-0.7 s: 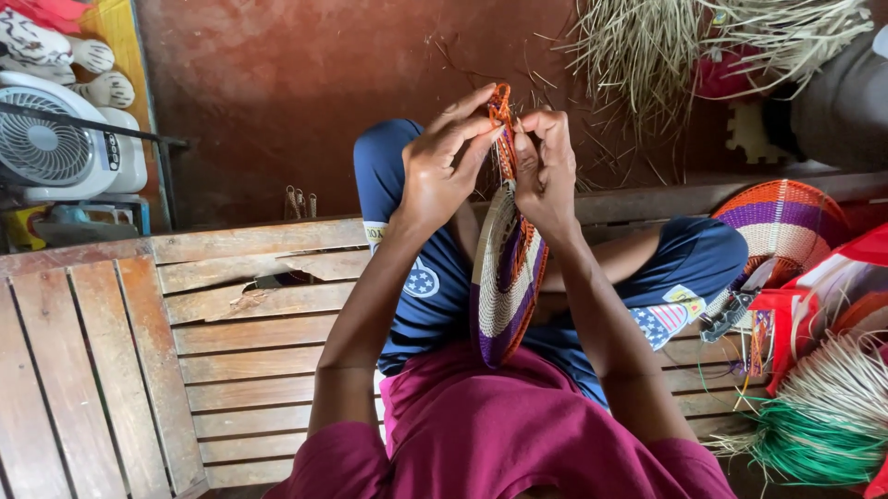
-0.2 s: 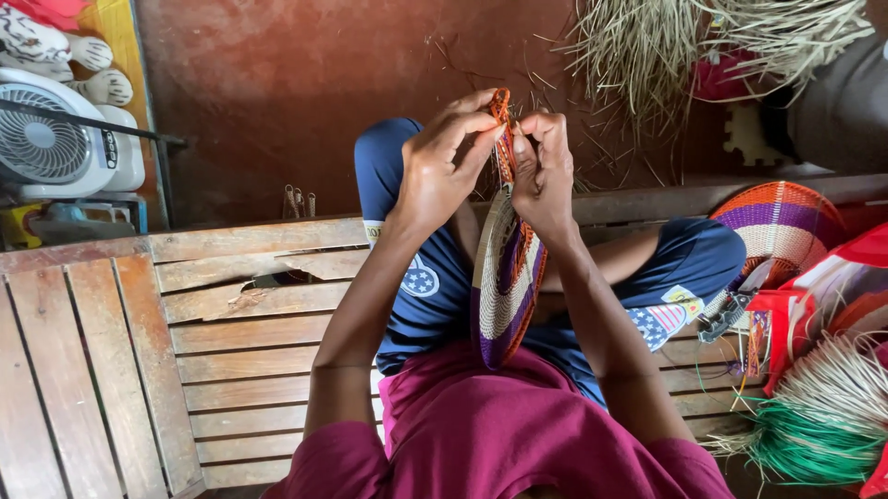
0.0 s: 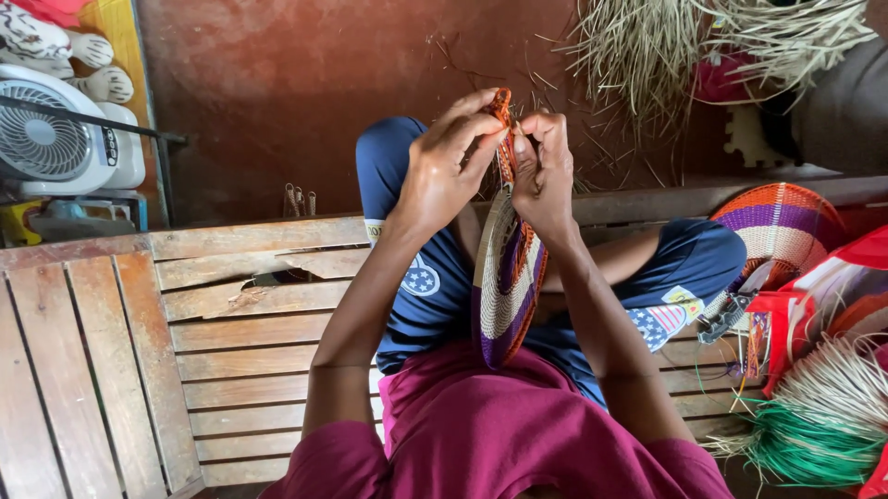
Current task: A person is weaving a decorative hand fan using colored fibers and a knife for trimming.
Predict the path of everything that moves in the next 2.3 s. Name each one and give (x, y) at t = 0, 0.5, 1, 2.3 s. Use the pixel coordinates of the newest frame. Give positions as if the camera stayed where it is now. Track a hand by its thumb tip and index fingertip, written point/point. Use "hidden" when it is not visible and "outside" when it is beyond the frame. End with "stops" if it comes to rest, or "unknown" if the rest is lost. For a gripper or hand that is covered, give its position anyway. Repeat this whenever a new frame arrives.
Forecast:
left hand: (498, 132)/(497, 128) (502, 128)/(502, 128) (511, 134)/(502, 125) (497, 127)/(503, 103)
right hand: (521, 135)/(519, 133) (502, 150)/(519, 134) (509, 140)/(514, 145) (532, 152)/(519, 134)

